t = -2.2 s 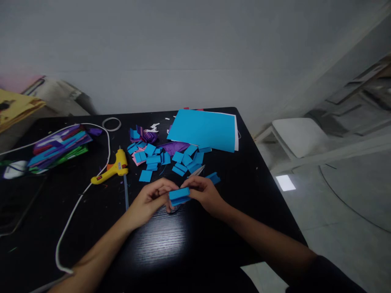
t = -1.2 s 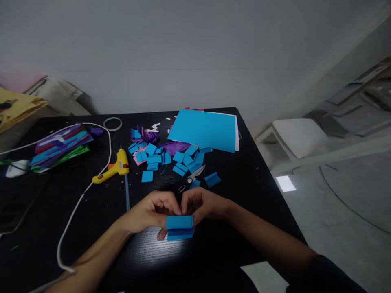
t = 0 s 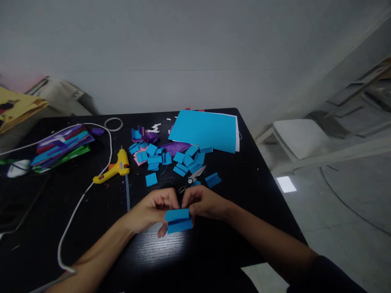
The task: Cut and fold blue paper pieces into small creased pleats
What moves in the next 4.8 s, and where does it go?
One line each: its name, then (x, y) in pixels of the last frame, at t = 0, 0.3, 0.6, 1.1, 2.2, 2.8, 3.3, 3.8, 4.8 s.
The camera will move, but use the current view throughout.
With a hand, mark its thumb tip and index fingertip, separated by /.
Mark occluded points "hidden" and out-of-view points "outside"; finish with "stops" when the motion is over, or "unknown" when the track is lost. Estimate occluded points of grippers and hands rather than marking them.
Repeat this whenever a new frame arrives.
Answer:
pleated blue paper stack: (178, 221) (176, 201) (176, 197) (179, 197) (189, 176) (189, 182) (187, 180) (185, 179) (182, 189)
creased blue paper piece: (181, 169) (181, 169) (181, 169) (181, 169) (174, 177) (181, 179) hidden hidden hidden
left hand: (178, 217)/(174, 212) (177, 200)/(172, 196) (177, 195)/(173, 190) (178, 194)/(176, 186) (163, 179)/(170, 177) (177, 190)/(185, 186) (178, 189)/(185, 186) (178, 189)/(185, 184) (180, 191)/(176, 185)
right hand: (190, 213)/(183, 207) (185, 198)/(183, 190) (184, 198)/(189, 191) (182, 194)/(180, 192) (192, 177)/(191, 173) (190, 181)/(187, 177) (189, 182)/(188, 176) (188, 181)/(187, 176) (186, 187)/(183, 183)

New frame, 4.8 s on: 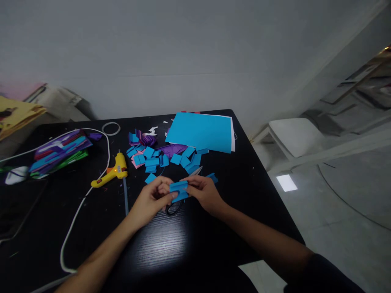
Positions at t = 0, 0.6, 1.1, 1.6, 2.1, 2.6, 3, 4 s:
pleated blue paper stack: (179, 190) (171, 193) (168, 187) (170, 188) (163, 182) (173, 194) (170, 190) (171, 196)
creased blue paper piece: (213, 178) (211, 183) (210, 185) (186, 187) (183, 187) (181, 184) (182, 186) hidden
left hand: (177, 192)/(173, 187) (172, 189)/(170, 190) (171, 184)/(167, 185) (172, 184)/(169, 185) (164, 180)/(161, 180) (173, 190)/(167, 190) (172, 188)/(165, 187) (174, 193)/(166, 192)
right hand: (183, 188)/(180, 184) (192, 178)/(190, 175) (213, 181)/(207, 180) (184, 188)/(185, 180) (184, 188)/(182, 179) (180, 184)/(184, 182) (179, 190)/(180, 183) (180, 195)/(176, 188)

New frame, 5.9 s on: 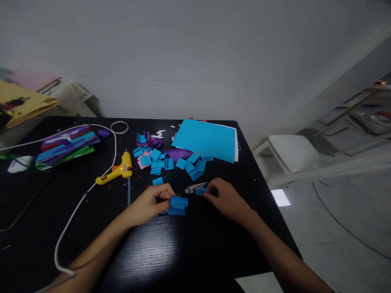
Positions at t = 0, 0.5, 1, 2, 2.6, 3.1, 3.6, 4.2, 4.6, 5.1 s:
pleated blue paper stack: (178, 206) (169, 183) (177, 196) (178, 197) (178, 198) (175, 207) (179, 206) (181, 204) stops
small folded blue paper piece: (200, 191) (183, 191) (186, 188) (188, 191) hidden hidden hidden hidden hidden hidden
left hand: (174, 204)/(174, 204) (169, 183)/(167, 184) (177, 193)/(172, 193) (176, 194)/(172, 191) (177, 197)/(169, 194) (175, 201)/(170, 197) (178, 204)/(174, 200) (180, 199)/(179, 195) (180, 197)/(176, 194) (183, 203)/(179, 204)
right hand: (204, 194)/(207, 195) (187, 197)/(191, 194) (188, 191)/(189, 186) (191, 185)/(186, 189) (187, 196)/(178, 194) (186, 208)/(177, 200) (183, 205)/(182, 204) (187, 198)/(181, 192) (187, 196)/(184, 192) (187, 198)/(185, 190)

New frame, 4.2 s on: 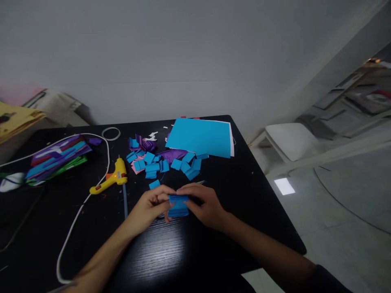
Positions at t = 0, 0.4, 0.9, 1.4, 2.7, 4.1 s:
pleated blue paper stack: (178, 206) (179, 206) (180, 208) (183, 210) (178, 211) (170, 202)
left hand: (176, 202)/(176, 198) (176, 199)/(173, 196) (178, 206)/(176, 207) (180, 204)/(178, 205) (178, 206)/(177, 204) (170, 196)/(170, 194)
right hand: (184, 200)/(177, 194) (184, 197)/(180, 193) (183, 200)/(180, 192) (186, 199)/(177, 197) (185, 202)/(178, 203) (199, 177)/(198, 178)

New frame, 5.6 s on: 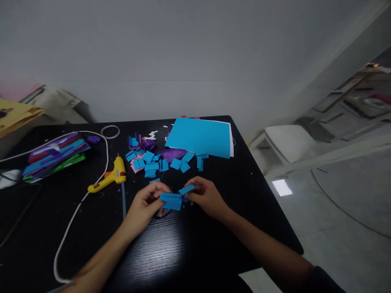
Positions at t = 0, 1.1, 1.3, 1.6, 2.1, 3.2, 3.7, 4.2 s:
pleated blue paper stack: (172, 201) (173, 198) (172, 200) (173, 200) (172, 202) (174, 198) (170, 195) (167, 193)
creased blue paper piece: (200, 164) (200, 164) (200, 164) (200, 164) (200, 164) (200, 162) (190, 172) (184, 189)
right hand: (183, 196)/(186, 189) (181, 199)/(174, 195) (179, 203)/(172, 195) (180, 201)/(171, 196) (182, 202)/(180, 196) (193, 179)/(194, 167) (197, 173)/(191, 172) (184, 190)/(188, 186)

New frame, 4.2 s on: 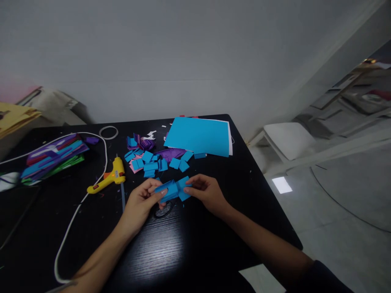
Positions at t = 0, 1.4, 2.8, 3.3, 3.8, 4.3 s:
pleated blue paper stack: (167, 192) (171, 195) (175, 197) (178, 205) stops
creased blue paper piece: (183, 188) (182, 201) hidden hidden hidden hidden
left hand: (167, 189)/(163, 191) (171, 192)/(170, 192) (172, 197)/(166, 194) (174, 208)/(168, 206) (173, 214)/(171, 209) (175, 204)/(175, 204)
right hand: (183, 190)/(187, 185) (185, 195)/(181, 202) (180, 203)/(181, 184) (186, 207)/(184, 197) (183, 211)/(182, 201) (181, 206)/(180, 203)

